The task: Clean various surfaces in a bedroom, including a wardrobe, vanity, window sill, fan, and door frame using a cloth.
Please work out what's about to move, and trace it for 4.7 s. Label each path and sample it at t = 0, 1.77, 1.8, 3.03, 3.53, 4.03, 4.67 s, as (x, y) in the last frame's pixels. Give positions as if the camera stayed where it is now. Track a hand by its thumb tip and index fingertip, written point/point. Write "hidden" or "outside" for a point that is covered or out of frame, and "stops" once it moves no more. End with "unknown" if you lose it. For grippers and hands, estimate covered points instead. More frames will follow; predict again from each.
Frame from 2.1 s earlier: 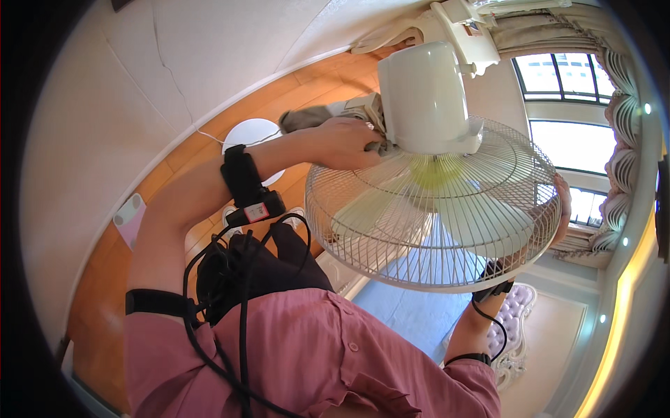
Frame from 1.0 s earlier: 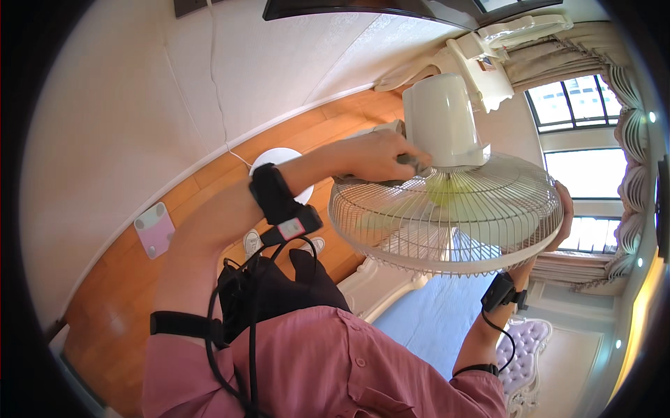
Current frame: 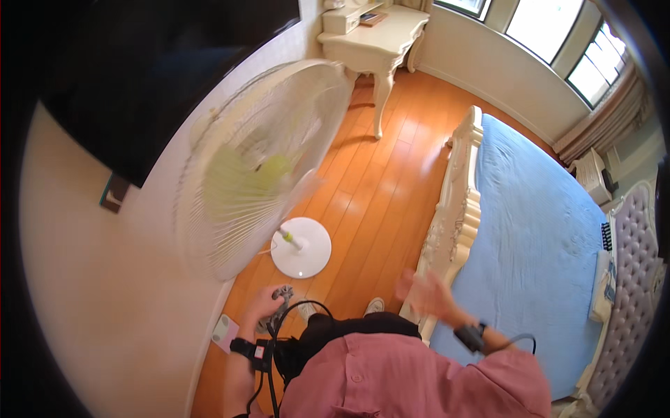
grey-green cleaning cloth: (276, 306) (371, 174) (372, 172) (357, 229) (354, 244) (351, 268) (359, 291)
left hand: (282, 298)/(287, 287) (349, 171)/(354, 166) (350, 169)/(354, 165) (338, 248)/(337, 241) (335, 266)/(334, 258) (339, 287)/(337, 281) (350, 315)/(344, 305)
right hand: (430, 273)/(408, 269) (402, 172)/(397, 175) (400, 174)/(395, 176) unknown

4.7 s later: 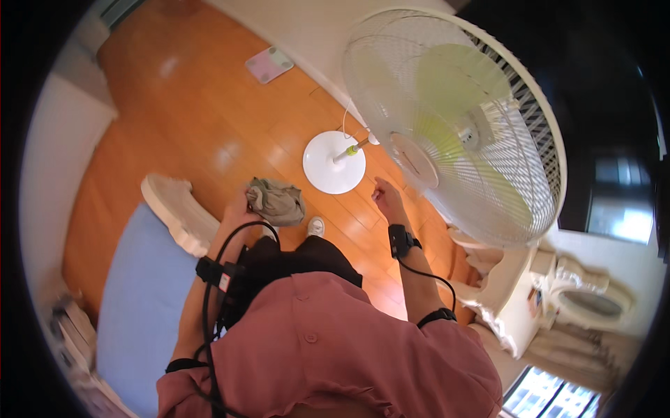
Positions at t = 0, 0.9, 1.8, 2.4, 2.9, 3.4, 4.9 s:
grey-green cleaning cloth: (275, 202) (285, 239) (289, 244) (285, 238) (295, 242) (290, 243) (206, 128)
left hand: (253, 183)/(266, 181) (263, 235)/(263, 234) (267, 241)/(267, 239) (263, 237)/(262, 236) (275, 239)/(274, 238) (271, 240)/(270, 239) (177, 129)/(183, 118)
right hand: (379, 181)/(374, 179) (389, 132)/(400, 123) (386, 131)/(401, 121) (393, 125)/(397, 124) (400, 121)/(402, 116) (395, 125)/(402, 117) (233, 115)/(225, 117)

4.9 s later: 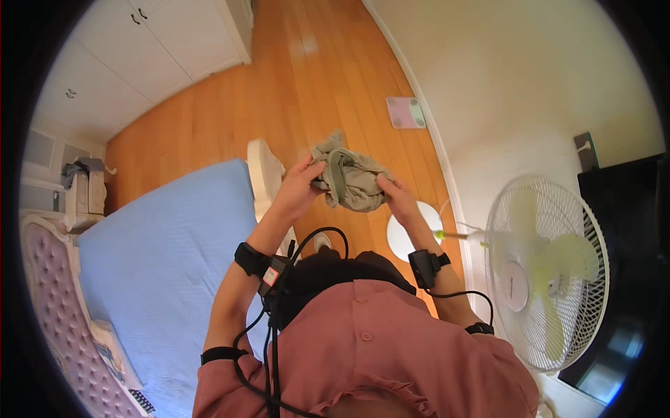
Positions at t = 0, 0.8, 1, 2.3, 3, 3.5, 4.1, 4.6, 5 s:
grey-green cleaning cloth: (350, 177) (344, 20) outside outside outside outside outside outside outside
left hand: (323, 163)/(332, 152) (311, 19)/(317, 13) outside outside outside outside outside outside outside
right hand: (380, 179)/(369, 173) (374, 3)/(363, 7) outside outside outside outside outside outside outside

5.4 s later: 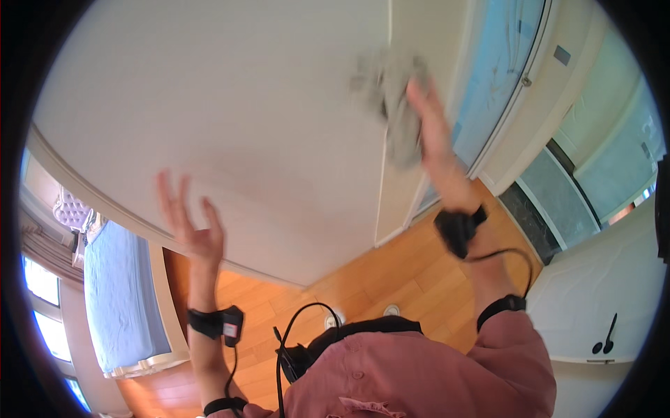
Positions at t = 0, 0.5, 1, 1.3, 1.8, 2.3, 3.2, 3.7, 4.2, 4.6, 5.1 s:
grey-green cleaning cloth: (396, 102) (163, 67) outside outside (443, 120) (454, 12) (473, 28) (467, 85) (453, 99) (442, 110) (459, 143)
left hand: (205, 198)/(190, 176) (105, 201)/(83, 190) (148, 204)/(114, 199) (237, 159)/(215, 131) (267, 152)/(234, 132) (368, 107)/(346, 88) (434, 103)/(432, 81) (417, 117)/(414, 106) (410, 121)/(406, 113) (407, 123)/(400, 115) (407, 117)/(404, 108)
right hand: (405, 83)/(397, 68) (178, 121)/(158, 101) (266, 100)/(253, 99) (398, 16)/(421, 6) (457, 109)/(445, 103) outside (480, 1)/outside (472, 84)/(474, 72) (482, 24)/(483, 17) (445, 120)/(444, 118) (467, 140)/(468, 141)

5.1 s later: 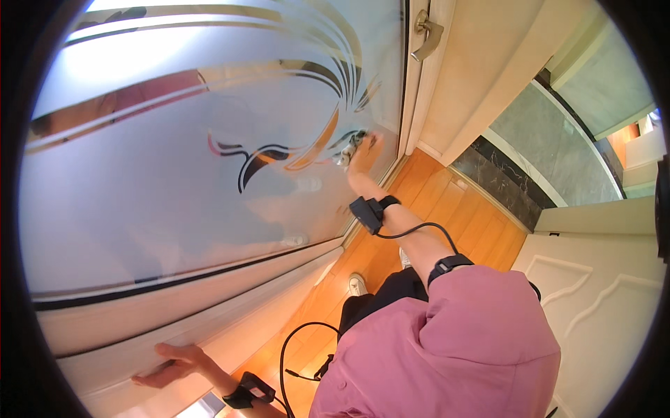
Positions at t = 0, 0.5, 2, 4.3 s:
grey-green cleaning cloth: (352, 148) (288, 194) (389, 240) (354, 212)
left hand: (152, 341)/(133, 374) (153, 334)/(130, 367) (194, 324)/(165, 372) (318, 265)/(319, 254)
right hand: (365, 138)/(369, 136) (286, 187)/(285, 164) (390, 228)/(373, 227) (341, 214)/(346, 220)

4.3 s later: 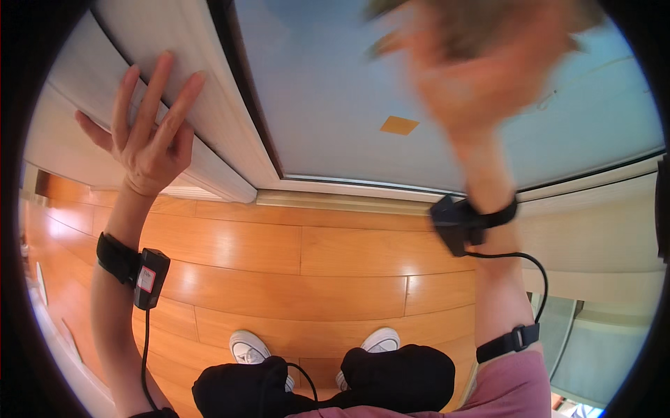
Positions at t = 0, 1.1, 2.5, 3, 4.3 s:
grey-green cleaning cloth: (476, 23) (317, 153) (430, 197) (341, 194) (325, 190)
left hand: (168, 112)/(198, 79) (158, 114)/(179, 82) (151, 111)/(167, 83) (147, 104)/(154, 85) (169, 111)/(198, 88)
right hand: (410, 5)/outside (347, 164)/(334, 166) (445, 194)/(439, 188) (359, 193)/(347, 188) (323, 210)/(316, 198)

